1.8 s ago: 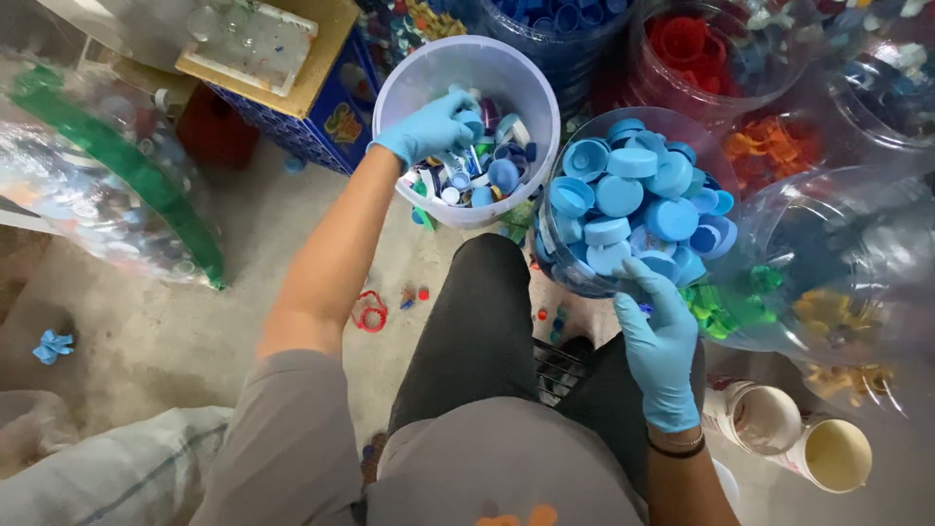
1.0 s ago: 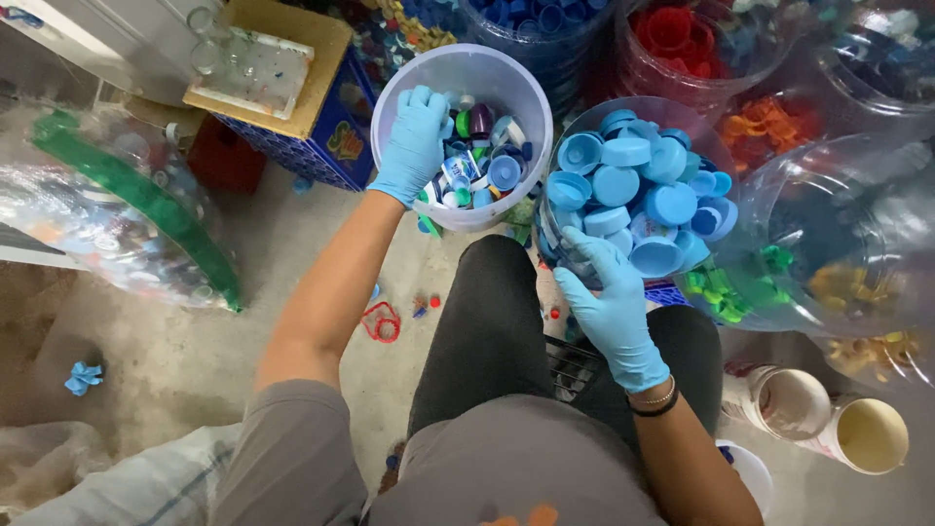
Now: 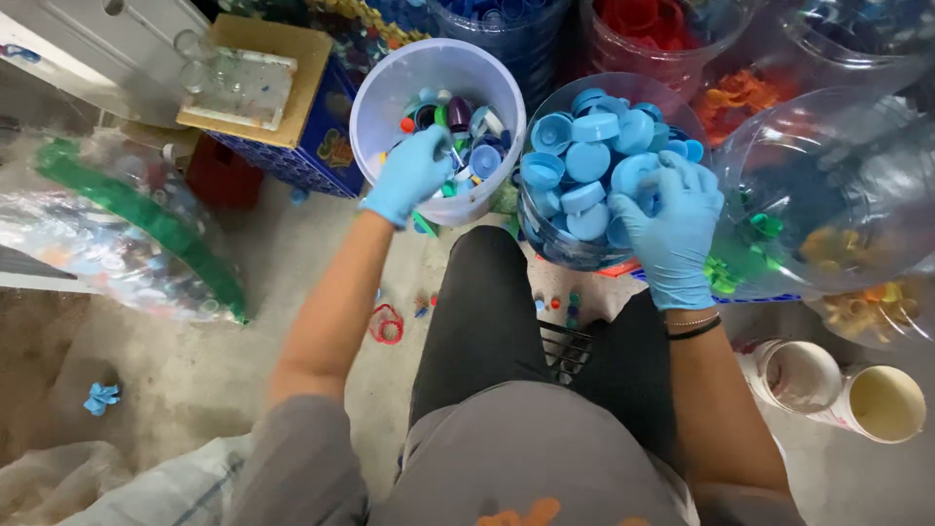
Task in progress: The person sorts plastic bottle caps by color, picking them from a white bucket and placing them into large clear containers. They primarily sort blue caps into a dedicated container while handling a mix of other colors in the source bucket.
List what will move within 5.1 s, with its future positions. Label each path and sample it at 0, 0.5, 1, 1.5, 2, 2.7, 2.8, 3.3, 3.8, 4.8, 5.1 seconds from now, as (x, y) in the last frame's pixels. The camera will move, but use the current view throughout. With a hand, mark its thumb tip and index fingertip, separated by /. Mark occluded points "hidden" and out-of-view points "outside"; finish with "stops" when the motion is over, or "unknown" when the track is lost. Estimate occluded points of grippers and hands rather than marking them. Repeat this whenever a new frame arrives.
light blue open cap: hidden hidden (590, 211) (633, 233) stops
wide sky blue cap: hidden hidden hidden hidden hidden (459, 150) (484, 143) (628, 179) (662, 127) stops
periwinkle blue cap: (486, 161) (486, 161) (486, 161) (486, 161) (486, 161) (486, 161) (486, 161) (486, 161) (486, 161) (478, 123) (568, 191)
left hand: (450, 158)/(449, 148) (458, 177)/(454, 166) (560, 205)/(577, 165) (573, 204)/(578, 156) (477, 184)/(472, 175) (463, 145)/(459, 131) (479, 149)/(481, 119) (585, 193)/(588, 153) (471, 155)/(468, 141) (473, 127)/(479, 124) (561, 205)/(571, 199)
right hand: (617, 198)/(644, 188) (622, 209)/(639, 203) (603, 223)/(613, 190) (659, 210)/(674, 200) (680, 200)/(687, 184) (630, 227)/(642, 202) (607, 229)/(624, 200) (592, 187)/(637, 133) (656, 122)/(688, 96) (590, 193)/(614, 152) (543, 224)/(578, 160)

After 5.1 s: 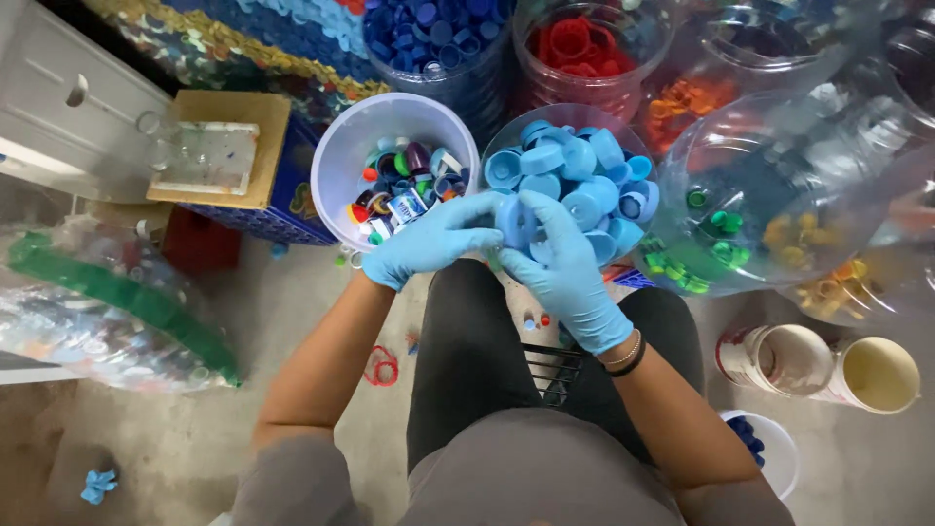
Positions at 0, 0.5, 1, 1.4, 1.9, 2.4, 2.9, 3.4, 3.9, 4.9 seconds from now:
periwinkle blue cap: (514, 221) (611, 192) (614, 199) stops
large turquoise cap: hidden hidden hidden hidden hidden (510, 184) (581, 129) (543, 134) (550, 132) (550, 132)
left hand: (508, 236)/(517, 229) (431, 198)/(432, 186) (439, 163)/(435, 153) (416, 158)/(408, 157) (409, 207)/(401, 191) (514, 217)/(513, 158) (445, 169)/(441, 129) (415, 208)/(410, 204) (386, 187)/(379, 185) (421, 207)/(415, 198)
right hand: (499, 253)/(521, 189) (602, 212)/(619, 177) (610, 231)/(616, 198) (592, 235)/(596, 202) (568, 243)/(573, 208) (528, 218)/(542, 168) (583, 136)/(590, 101) (540, 143)/(532, 130) (568, 181)/(556, 152) (548, 234)/(540, 210)

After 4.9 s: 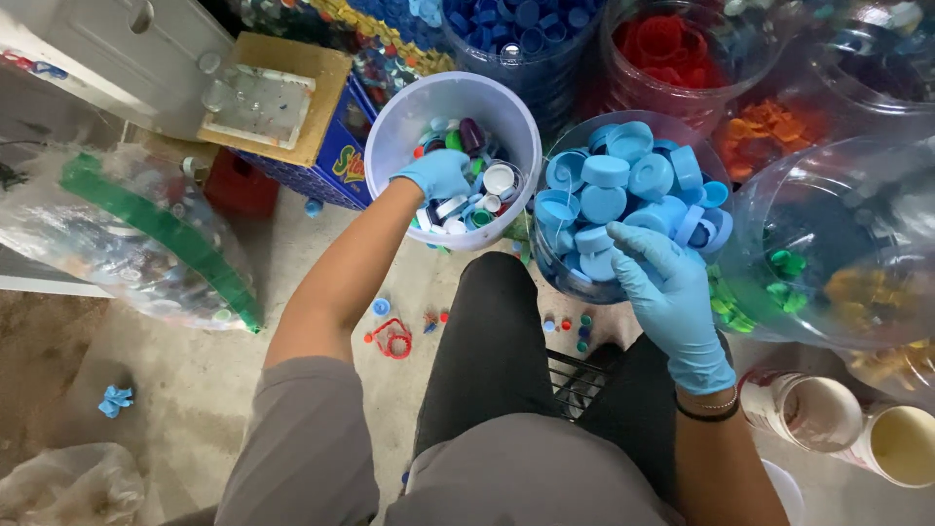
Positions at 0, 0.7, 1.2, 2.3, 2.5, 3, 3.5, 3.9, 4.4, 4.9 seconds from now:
dark green cap: hidden (469, 156) (441, 136) hidden hidden (442, 139) (458, 135) (432, 124) hidden hidden
small pale blue cap: hidden (491, 157) (542, 181) hidden hidden hidden hidden hidden hidden hidden
white and navy lid: hidden hidden hidden hidden hidden (440, 175) (462, 179) (481, 170) (529, 196) (537, 197)
left hand: (471, 193)/(466, 181) (489, 182)/(465, 155) (469, 153)/(446, 135) (441, 228)/(447, 188) (443, 213)/(442, 198) (438, 161)/(455, 128) (466, 157)/(479, 123) (446, 142)/(449, 116) (456, 207)/(446, 190) (453, 174)/(441, 178)
right hand: (613, 251)/(610, 225) (504, 130)/(468, 139) (532, 184)/(538, 154) (698, 201)/(687, 158) (695, 207)/(686, 174) (662, 234)/(659, 202) (443, 210)/(462, 165) (452, 183)/(483, 145) (532, 187)/(535, 157) (553, 177)/(553, 156)

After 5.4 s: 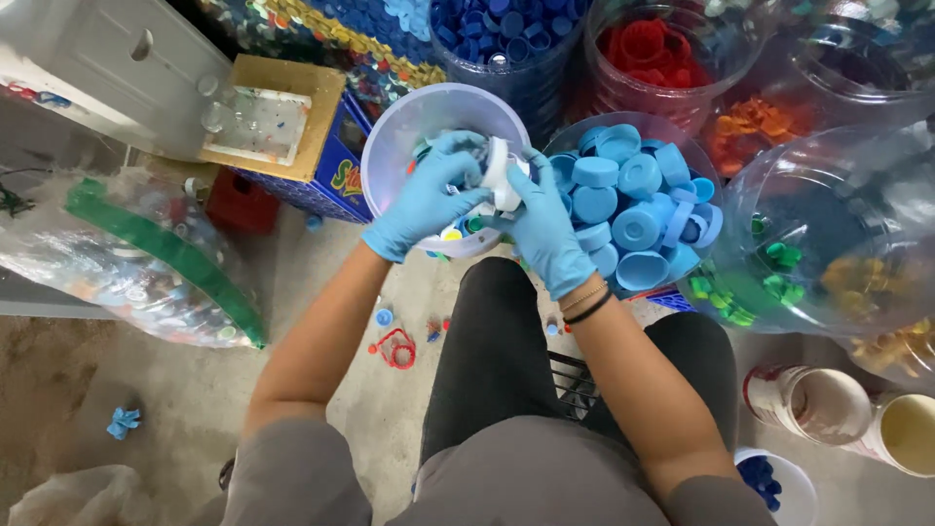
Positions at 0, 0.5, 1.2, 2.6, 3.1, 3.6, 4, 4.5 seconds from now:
white and navy lid: (507, 186) (528, 177) (582, 210) outside hidden hidden hidden hidden
navy lid with white logo: (494, 162) (532, 154) (592, 186) outside hidden hidden hidden hidden
white round cap: (494, 184) (494, 184) (480, 155) hidden hidden hidden hidden hidden
left hand: (492, 189)/(474, 178) (463, 113)/(473, 113) (487, 152)/(483, 154) (541, 136)/(544, 84) (430, 129)/(429, 112) (472, 227)/(463, 223) (478, 206)/(469, 202) (470, 220)/(494, 173)
right hand: (509, 165)/(520, 145) (523, 171)/(539, 127) (570, 199)/(612, 162) outside outside outside (672, 246)/(643, 212) (622, 267)/(602, 243)

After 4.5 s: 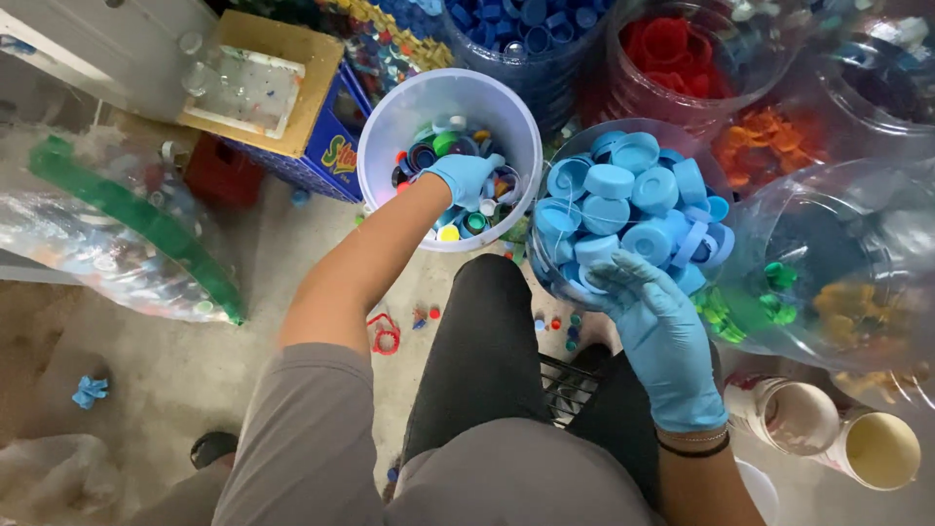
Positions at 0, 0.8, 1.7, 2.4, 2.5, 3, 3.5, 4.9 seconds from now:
small periwinkle cap: hidden hidden hidden hidden (501, 163) (632, 234) (619, 246) (619, 246)
left hand: (471, 210)/(499, 162) (496, 192)/(509, 143) (476, 195)/(472, 178) (485, 154)/(475, 146) (507, 175)/(500, 155) (544, 199)/(550, 174) (477, 196)/(479, 177) (495, 201)/(504, 162)
right hand: (633, 279)/(613, 250) (558, 293)/(575, 250) (627, 245)/(632, 208) (619, 269)/(638, 242) (605, 260)/(624, 236) (625, 236)/(632, 208) (644, 239)/(641, 199) (482, 205)/(484, 156)

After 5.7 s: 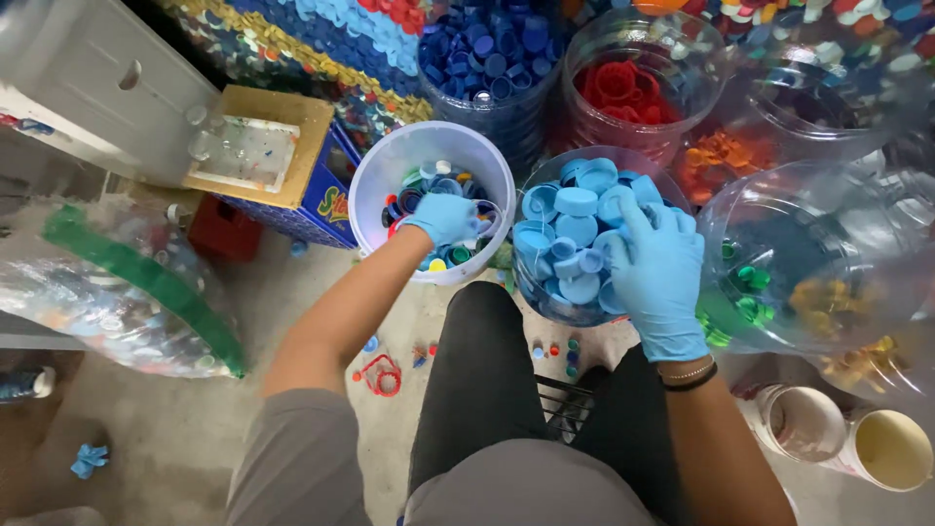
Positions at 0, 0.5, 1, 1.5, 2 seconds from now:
left hand: (492, 227)/(476, 225) (473, 209)/(476, 214) (543, 251)/(553, 243) (440, 182)/(436, 164) (457, 176)/(452, 174)
right hand: (609, 240)/(619, 198) (611, 249)/(626, 226) (544, 259)/(558, 230) (638, 245)/(646, 210) (607, 258)/(616, 237)

